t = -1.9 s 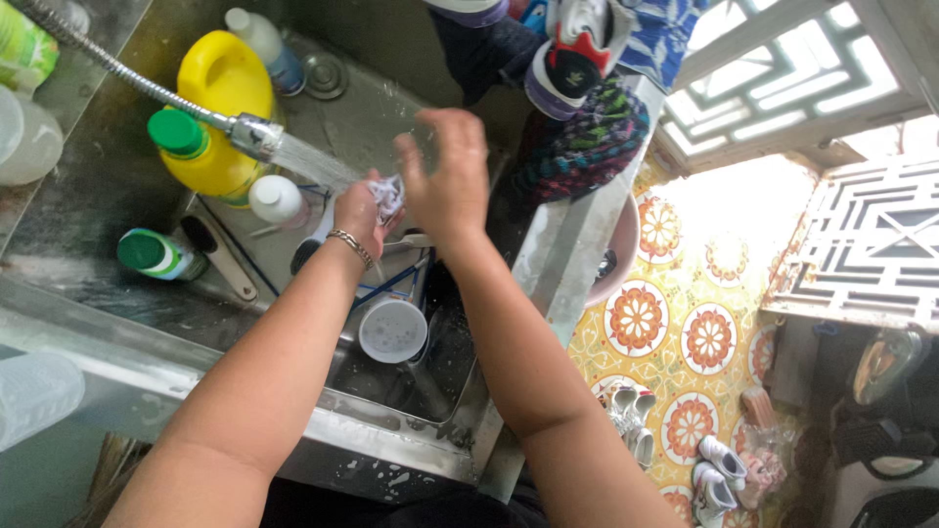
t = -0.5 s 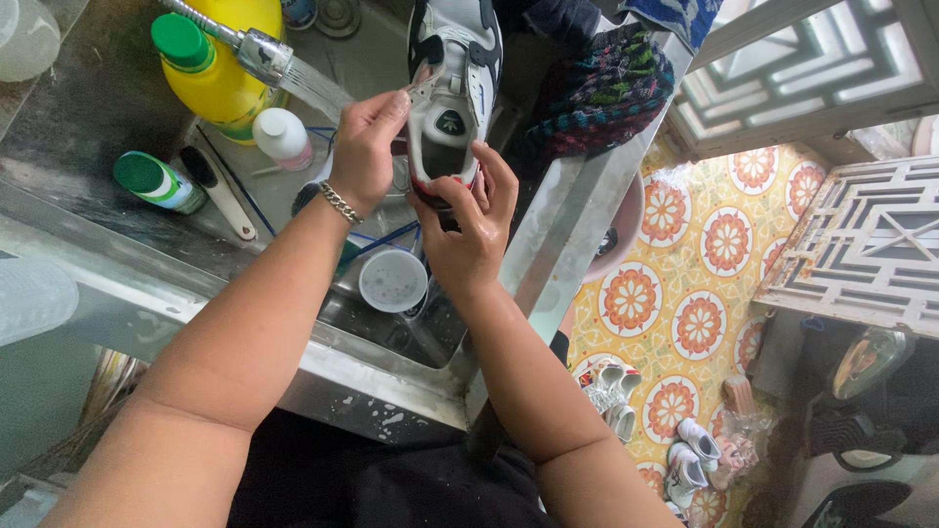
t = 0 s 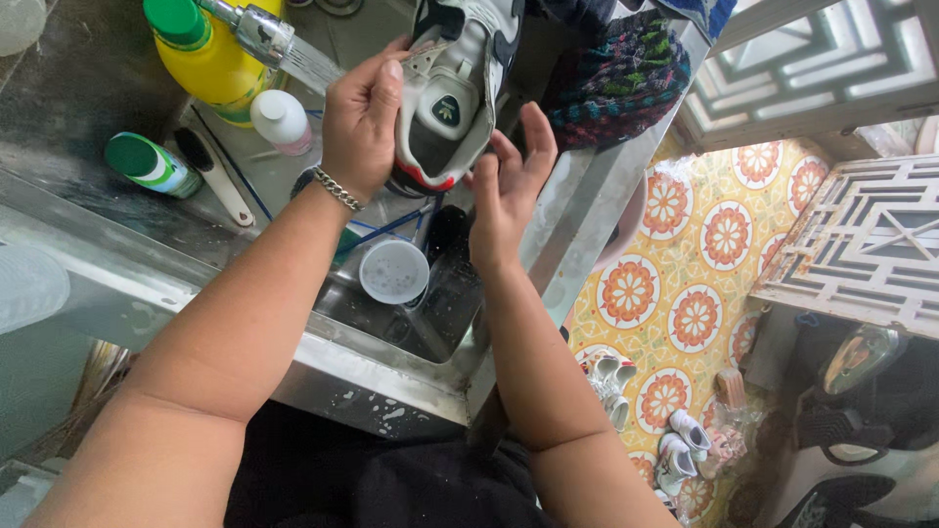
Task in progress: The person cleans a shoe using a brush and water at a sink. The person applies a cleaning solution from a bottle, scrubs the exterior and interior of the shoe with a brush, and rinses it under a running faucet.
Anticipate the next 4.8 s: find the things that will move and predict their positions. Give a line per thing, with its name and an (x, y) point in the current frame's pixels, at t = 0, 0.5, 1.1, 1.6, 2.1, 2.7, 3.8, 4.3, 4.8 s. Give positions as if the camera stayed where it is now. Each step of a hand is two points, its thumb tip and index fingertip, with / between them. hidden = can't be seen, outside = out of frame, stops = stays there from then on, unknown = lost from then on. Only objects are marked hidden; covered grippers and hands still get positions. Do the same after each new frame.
white, black and red sneaker: (455, 81) (481, 83) (504, 64) (455, 51) (363, 123) (378, 99) (372, 102) (365, 119) (384, 78)
left hand: (395, 65)/(417, 54) (421, 83)/(445, 72) (380, 44)/(395, 25) (338, 16)/(340, 31) (336, 24)/(348, 10) (320, 26)/(328, 17) (323, 15)/(334, 30) stops
right hand: (482, 153)/(522, 111) (455, 112)/(483, 71) (490, 78)/(537, 50) (435, 87)/(490, 43) (382, 129)/(382, 133) (391, 102)/(390, 111) (383, 102)/(385, 117) (393, 90)/(380, 122) (395, 85)/(395, 82)

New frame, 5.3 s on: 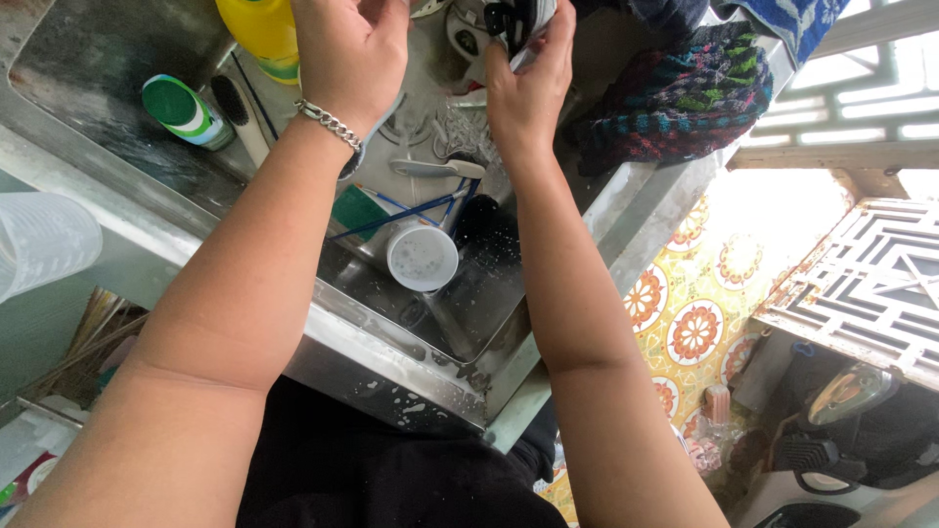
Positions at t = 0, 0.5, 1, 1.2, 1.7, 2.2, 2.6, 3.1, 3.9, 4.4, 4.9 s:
white, black and red sneaker: (502, 32) (490, 74) (476, 75) (434, 106) (441, 92) (445, 80) (461, 73) (456, 110) (466, 103) (469, 95) (471, 86)
left hand: outside/(405, 12) outside/(398, 12) outside/(402, 5) outside outside (372, 130)/(333, 90) (386, 103)/(401, 104) (409, 93)/(472, 103) (452, 88)/(445, 57) unknown
right hand: (500, 43)/outside (516, 53)/(572, 39) (490, 84)/(506, 61) (455, 100)/(461, 107) (466, 89)/(465, 99) (461, 89)/(473, 72) (485, 77)/(512, 12) (447, 168)/(497, 77) (553, 101)/(572, 83) (475, 160)/(488, 158) (453, 184)/(459, 174)

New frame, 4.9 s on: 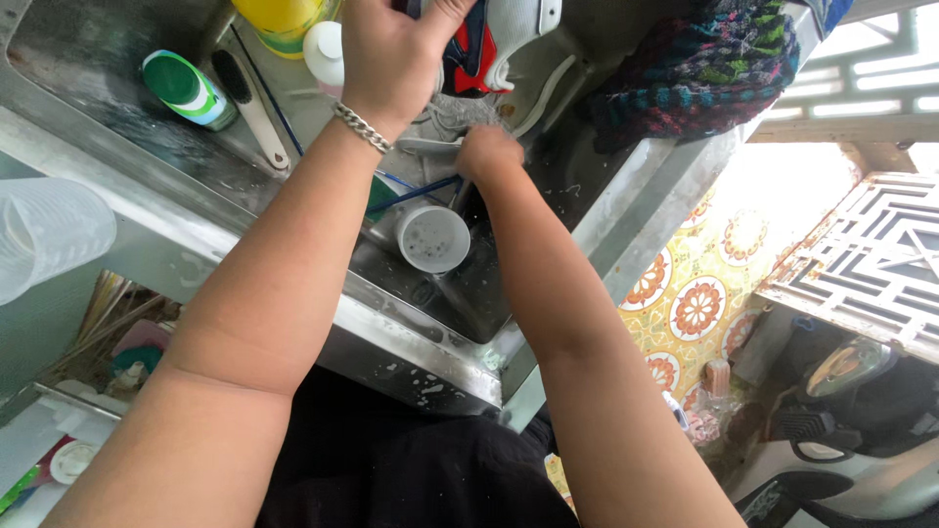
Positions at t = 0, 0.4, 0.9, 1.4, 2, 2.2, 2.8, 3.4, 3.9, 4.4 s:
white, black and red sneaker: (491, 37) (505, 30) (506, 53) (425, 83) (497, 200) (543, 236) (544, 244) stops
white long-handled scrub brush: (541, 98) (510, 129) (471, 165) (514, 249) (595, 412) (604, 427) (580, 364) (600, 353) (618, 375) (606, 401)
left hand: outside/(455, 2) outside outside (451, 175)/(455, 116) (458, 203)/(482, 182) (518, 229)/(534, 221) (528, 230)/(547, 230) stops
right hand: (466, 149)/(471, 139) (528, 106)/(541, 106) (484, 203)/(501, 161) (419, 239)/(416, 234) (568, 357)/(575, 310) (560, 353)/(567, 320) (560, 314)/(560, 293) (579, 304)/(583, 281) (588, 317)/(583, 294) (549, 329)/(540, 315)

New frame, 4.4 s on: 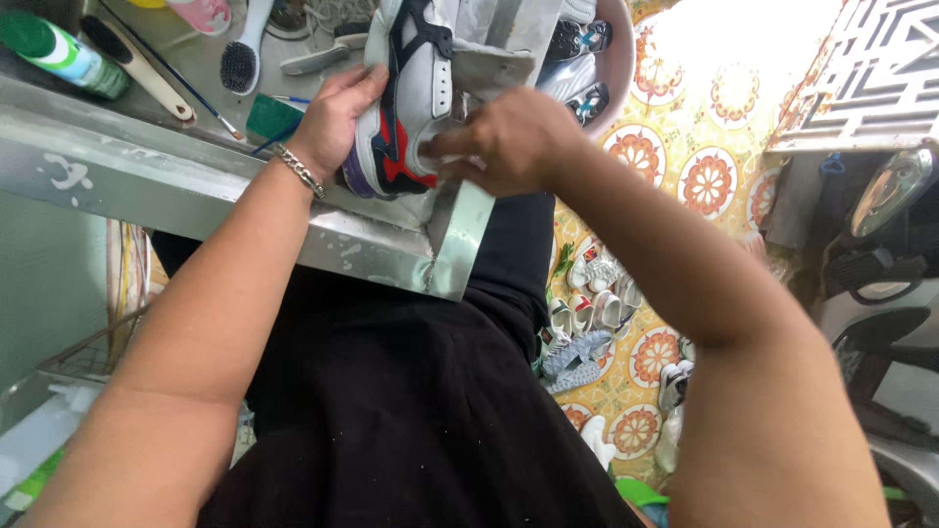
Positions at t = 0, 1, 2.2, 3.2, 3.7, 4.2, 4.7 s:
white long-handled scrub brush: (445, 153) (467, 103) (469, 90) (443, 144) (479, 118) (442, 152) (450, 139)
right hand: (442, 167)/(425, 154) (475, 111)/(462, 91) (470, 101)/(470, 74) (463, 163)/(440, 147) (496, 132)/(478, 109) (461, 160)/(434, 149) (468, 139)/(451, 129)

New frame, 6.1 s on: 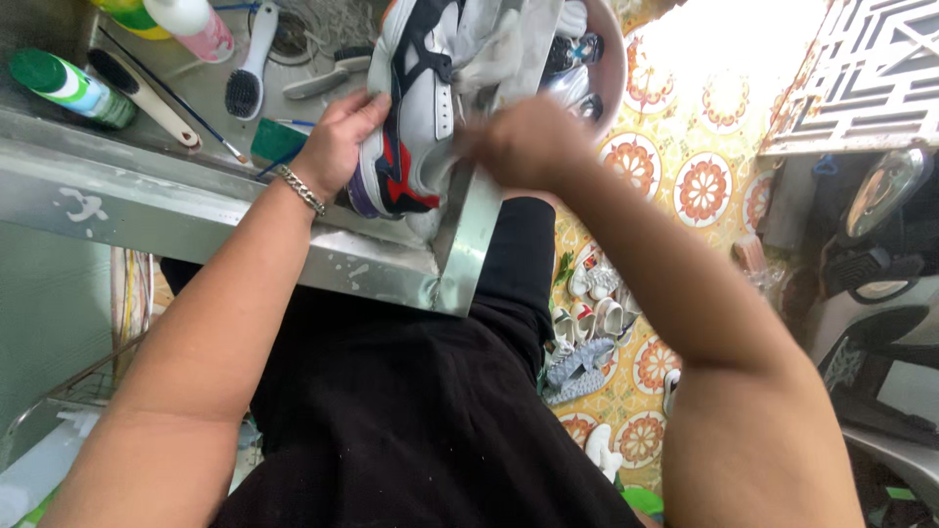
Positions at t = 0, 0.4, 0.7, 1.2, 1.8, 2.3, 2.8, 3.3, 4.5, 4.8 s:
white, black and red sneaker: (411, 110) (354, 62) outside (227, 19) (261, 237) (365, 244) (372, 273) (370, 277) (413, 327) (413, 327)
white long-handled scrub brush: (448, 155) (538, 47) (456, 128) (411, 117) (360, 106) (381, 142) (433, 182) (476, 128) (393, 187) (396, 192)
left hand: (377, 94)/(403, 94) (324, 52)/(322, 24) (301, 37)/outside (234, 51)/(101, 7) (289, 256)/(236, 226) (282, 192)/(245, 151) (368, 148)/(354, 151) (337, 119)/(383, 173) (399, 201)/(409, 197) (399, 201)/(409, 196)
right hand: (473, 143)/(450, 143) (544, 89)/(552, 58) (463, 164)/(473, 133) (361, 171)/(359, 168) (389, 136)/(382, 134) (379, 208)/(372, 168) (450, 203)/(455, 174) (577, 89)/(518, 103) (418, 89)/(436, 137) (428, 86)/(441, 124)

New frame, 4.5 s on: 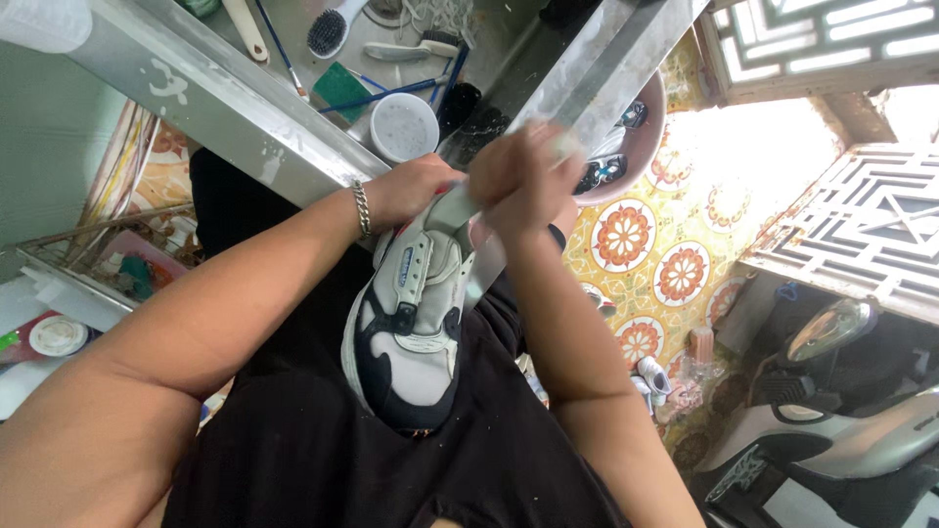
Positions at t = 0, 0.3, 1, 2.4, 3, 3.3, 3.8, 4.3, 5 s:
white long-handled scrub brush: (477, 194) (474, 198) (470, 197) (466, 197) (457, 204) (456, 200) (465, 194) (497, 181) (477, 210)
left hand: (448, 195)/(458, 195) (447, 194)/(457, 193) (442, 203)/(449, 196) (453, 205)/(457, 204) (450, 215)/(460, 197) (453, 214)/(464, 202) (450, 204)/(460, 195) (452, 206)/(460, 198) (458, 210)/(463, 210)
right hand: (545, 122)/(535, 168) (552, 121)/(543, 158) (548, 123)/(534, 171) (525, 146)/(512, 162) (515, 139)/(509, 156) (531, 136)/(512, 159) (504, 146)/(498, 169) (540, 90)/(531, 117) (514, 106)/(505, 135)

